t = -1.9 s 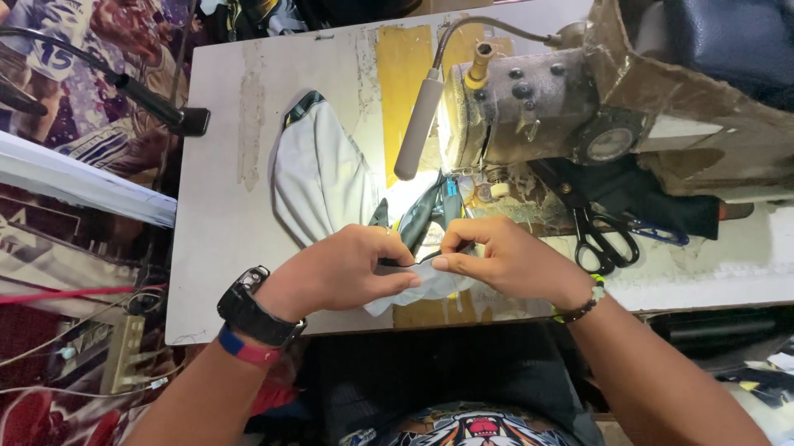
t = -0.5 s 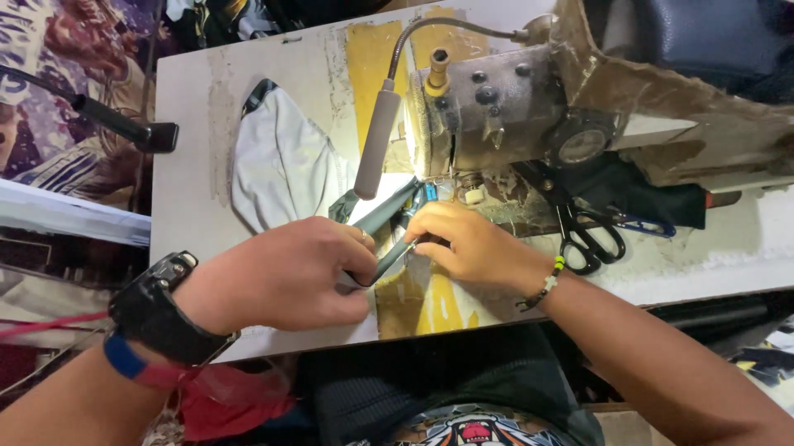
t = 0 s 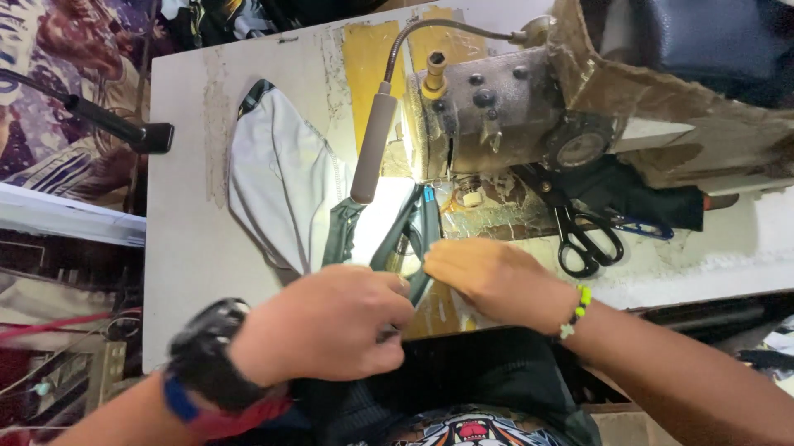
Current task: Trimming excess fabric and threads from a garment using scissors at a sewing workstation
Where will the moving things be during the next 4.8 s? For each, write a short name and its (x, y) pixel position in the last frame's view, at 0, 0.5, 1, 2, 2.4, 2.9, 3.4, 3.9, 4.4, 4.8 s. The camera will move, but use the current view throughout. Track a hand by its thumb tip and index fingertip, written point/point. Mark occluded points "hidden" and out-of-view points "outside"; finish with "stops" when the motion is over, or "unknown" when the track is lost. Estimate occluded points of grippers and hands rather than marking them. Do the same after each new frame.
light grey garment with dark trim: (320, 204) (327, 208) (324, 204) (309, 183) (317, 198) (323, 202) (321, 204) (323, 208) (321, 202) (315, 191)
left hand: (396, 344)/(371, 346) (441, 260)/(443, 247) (433, 267)/(432, 253) (393, 205)/(395, 196) (410, 286)/(405, 286) (418, 218)/(409, 219) (431, 246)/(435, 240) (429, 254)/(435, 231) (425, 267)/(435, 242) (415, 229)/(423, 212)
right hand: (443, 270)/(430, 277) (449, 287)/(436, 280) (445, 284)/(429, 276) (438, 222)/(430, 223) (427, 272)/(414, 273) (449, 291)/(445, 289) (447, 304)/(441, 297) (450, 311)/(438, 299) (444, 308)/(433, 298) (436, 267)/(426, 263)

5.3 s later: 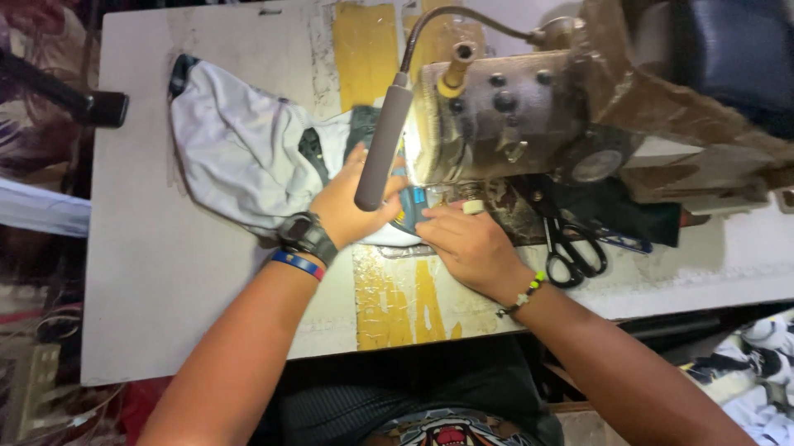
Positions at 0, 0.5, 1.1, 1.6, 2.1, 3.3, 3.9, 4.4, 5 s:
light grey garment with dark trim: (288, 167) (288, 191) (282, 187) (291, 212) (300, 225) (302, 225) (293, 186) (293, 148) (331, 277)
left hand: (396, 199)/(403, 188) (340, 263)/(324, 269) (360, 275)/(334, 276) (414, 321)/(391, 324) (426, 270)/(402, 276) (412, 266)/(414, 259) (399, 208)/(403, 203) (352, 213)/(360, 216) (409, 339)/(410, 313)
right hand: (423, 236)/(416, 235) (423, 235)/(417, 234) (428, 233)/(416, 233) (428, 239)/(418, 233) (439, 318)/(425, 307) (438, 307)/(423, 303) (427, 242)/(419, 239) (428, 226)/(415, 216) (617, 235)/(614, 222)

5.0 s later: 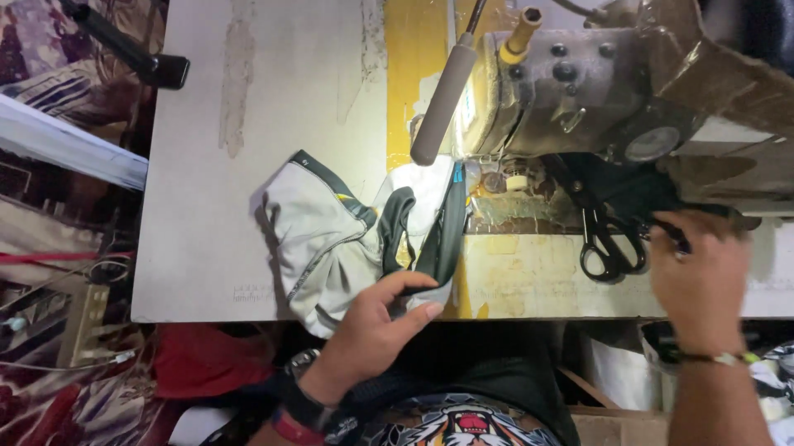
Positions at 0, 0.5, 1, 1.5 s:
small blue thread snips: (670, 238) (674, 244) (497, 266) (484, 269)
left hand: (436, 307)/(438, 284) (443, 279)/(450, 267) (446, 266)/(457, 277) (454, 267)/(448, 292)
right hand: (655, 233)/(653, 220) (658, 250)/(667, 238) (466, 284)/(464, 263) (512, 271)/(483, 250)

